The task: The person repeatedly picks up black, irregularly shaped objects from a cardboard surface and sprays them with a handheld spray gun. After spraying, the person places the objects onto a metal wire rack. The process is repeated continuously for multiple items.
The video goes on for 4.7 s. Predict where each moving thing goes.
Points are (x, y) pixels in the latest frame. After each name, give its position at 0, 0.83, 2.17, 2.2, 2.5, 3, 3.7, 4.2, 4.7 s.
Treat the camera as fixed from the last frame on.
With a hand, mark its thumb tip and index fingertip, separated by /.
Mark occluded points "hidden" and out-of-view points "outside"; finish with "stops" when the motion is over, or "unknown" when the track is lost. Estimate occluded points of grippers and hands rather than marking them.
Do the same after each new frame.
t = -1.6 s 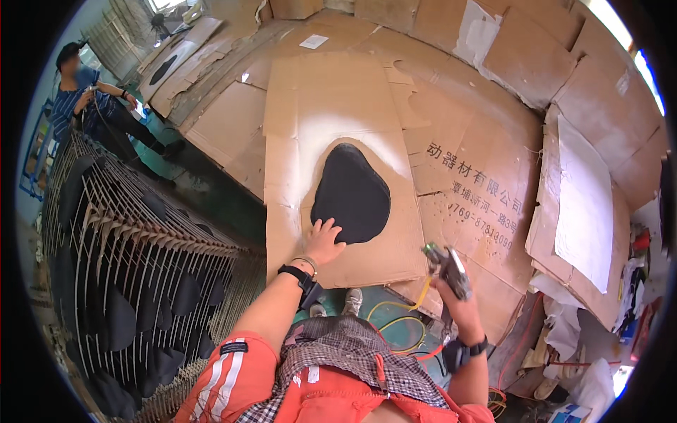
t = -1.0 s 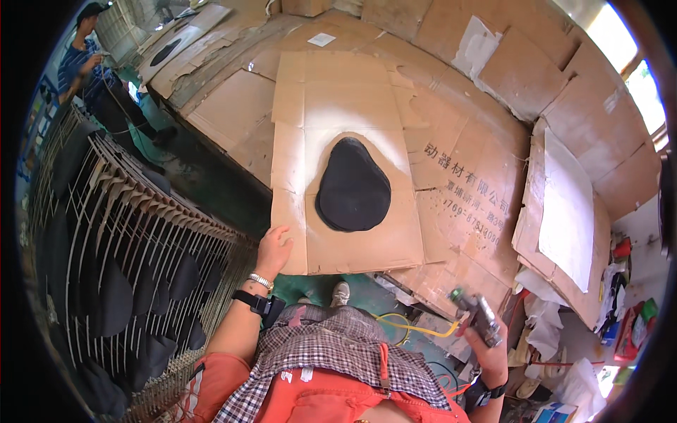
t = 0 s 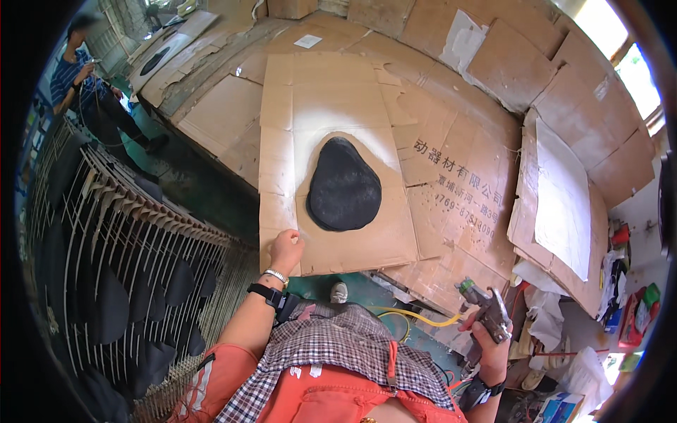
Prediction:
metal spray gun: (488, 309) (482, 302) (483, 300) (481, 301) (492, 312) (474, 343) (462, 328) (479, 320) (466, 267)
black pear-shaped fabric piece: (344, 187) (344, 187) (343, 109) (338, 109) (259, 146) (248, 180) (242, 184) (227, 149) (212, 109)
left hand: (300, 241)/(297, 237) (315, 215)/(311, 209) (335, 112)/(332, 101) (324, 104)/(320, 93) (235, 139)/(240, 117) (218, 170)/(224, 146) (211, 176)/(216, 151) (190, 154)/(197, 122) (109, 112)/(110, 80)
right hand: (472, 326)/(477, 302) (470, 320)/(472, 294) (473, 318)/(471, 292) (472, 320)/(471, 292) (479, 328)/(482, 300) (459, 358)/(464, 330) (447, 344)/(453, 314) (465, 336)/(468, 314) (460, 282)/(455, 271)

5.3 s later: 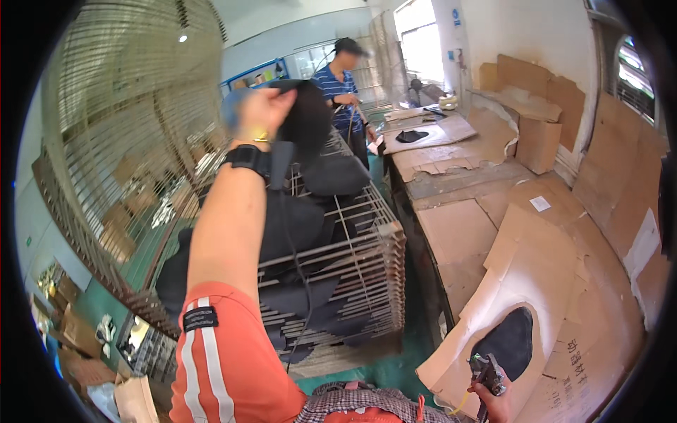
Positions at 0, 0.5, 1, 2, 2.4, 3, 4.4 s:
metal spray gun: (488, 373) (484, 366) outside outside outside (537, 404) (433, 335)
black pear-shaped fabric piece: (303, 116) (281, 163) stops
black pear-shaped fabric piece: (506, 344) (506, 344) (506, 344) (506, 344) (506, 350) (542, 316) (206, 191)
left hand: (275, 90)/(278, 84) (219, 115)/(223, 120) (484, 337)/(491, 330) (470, 349)/(472, 347) (476, 353)/(478, 352) (548, 293)/(548, 290) (158, 176)/(158, 180)
right hand: (475, 385)/(479, 369) (472, 378)/(477, 358) outside/(524, 417) outside outside (529, 416)/(537, 404) (426, 346)/(430, 324)

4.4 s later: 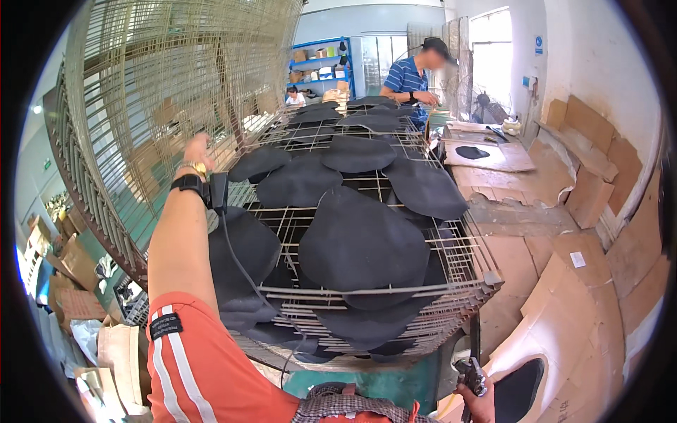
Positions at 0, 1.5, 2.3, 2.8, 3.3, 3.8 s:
black pear-shaped fabric piece: (516, 391) (516, 391) (511, 395) (512, 394) (519, 393) (563, 382)
left hand: (206, 133)/(204, 138) (501, 374)/(504, 375) (483, 391)/(484, 385) (483, 390)/(483, 388) (501, 386)/(502, 386) (571, 367)/(574, 361)

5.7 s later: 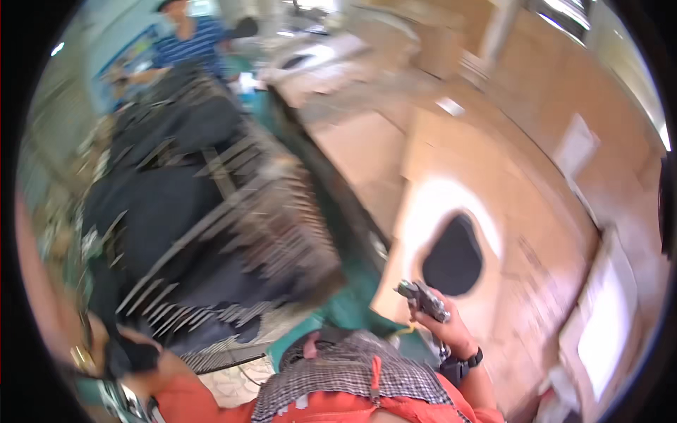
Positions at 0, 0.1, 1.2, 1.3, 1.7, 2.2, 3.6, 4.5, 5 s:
metal spray gun: (425, 300) (472, 321) (524, 395) (517, 395) (523, 398) (527, 388) (517, 362) (467, 295) (483, 308)
black pear-shaped fabric piece: (453, 257) (453, 257) (453, 257) (453, 257) (453, 257) (449, 258) (468, 251) (51, 304) hidden
right hand: (417, 318)/(417, 295) (461, 337)/(466, 311) (513, 405)/(518, 388) (507, 406)/(512, 389) (513, 407)/(520, 390) (514, 398)/(522, 382) (506, 373)/(512, 359) (465, 314)/(458, 293) (479, 327)/(475, 301)

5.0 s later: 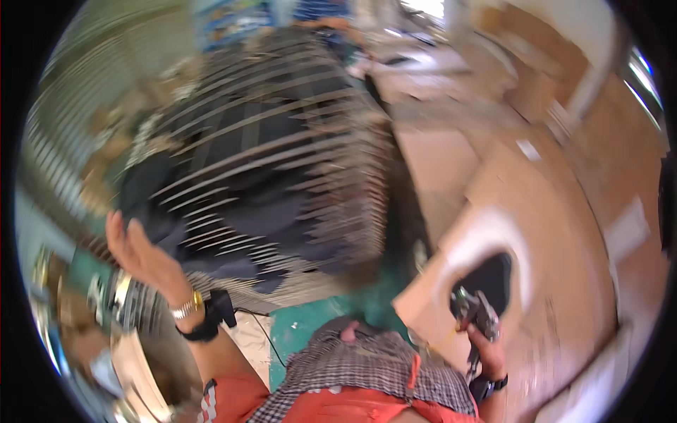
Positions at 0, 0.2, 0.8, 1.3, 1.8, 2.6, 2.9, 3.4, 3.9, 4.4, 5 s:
metal spray gun: (477, 313) (513, 355) (473, 417) outside (478, 408) (490, 412) (494, 406) (491, 362) (473, 307) (478, 326) (483, 384)
black pear-shaped fabric piece: (486, 282) (486, 282) (486, 282) (486, 282) (486, 282) (490, 270) (507, 266) (498, 206) (256, 89) hidden hidden
black pear-shaped fabric piece: hidden hidden hidden hidden hidden hidden hidden (455, 257) (429, 269) (429, 269) (447, 266)
left hand: (131, 224)/(118, 214) (295, 199)/(295, 178) (431, 233)/(435, 226) (420, 247)/(424, 242) (424, 279)/(425, 276) (434, 277)/(436, 273) (460, 274)/(465, 262) (482, 193)/(495, 180) (207, 98)/(204, 78) (379, 225)/(378, 218) (427, 270)/(435, 253)
right hand: (467, 328)/(472, 305) (498, 367)/(509, 347) (460, 420)/(475, 406) outside/(479, 417) (466, 412)/(482, 396) (476, 417)/(485, 405) (480, 411)/(496, 397) (477, 372)/(483, 358) (467, 322)/(468, 300) (465, 340)/(472, 323) (468, 389)/(482, 377)

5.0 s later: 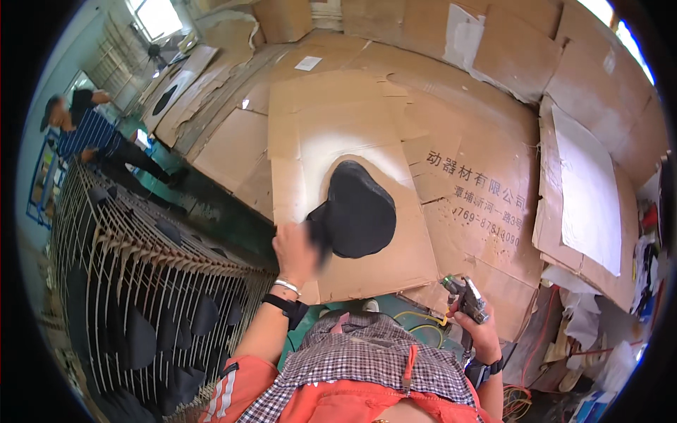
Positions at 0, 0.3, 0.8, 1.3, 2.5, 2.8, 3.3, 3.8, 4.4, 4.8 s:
metal spray gun: (467, 298) (462, 296) (470, 300) (479, 302) (482, 345) (488, 341) (489, 327) (483, 304) (421, 269) (358, 256)
black pear-shaped fabric piece: (318, 233) (316, 230) (362, 212) (360, 212) (360, 211) (360, 212) (360, 210) (362, 200) (178, 161) hidden
left hand: (314, 246)/(304, 227) (331, 233)/(327, 232) (367, 204)/(358, 192) (348, 222)/(344, 205) (307, 234)/(304, 229) (330, 240)/(328, 233) (335, 234)/(333, 228) (349, 210)/(348, 193) (134, 155)/(140, 123) unknown
right hand: (455, 316)/(460, 292) (451, 314)/(457, 286) (457, 317)/(465, 291) (465, 325)/(472, 289) (469, 363)/(473, 336) (476, 360)/(482, 325) (476, 347)/(478, 318) (474, 323)/(473, 305) (419, 284)/(412, 267) (364, 274)/(352, 259)

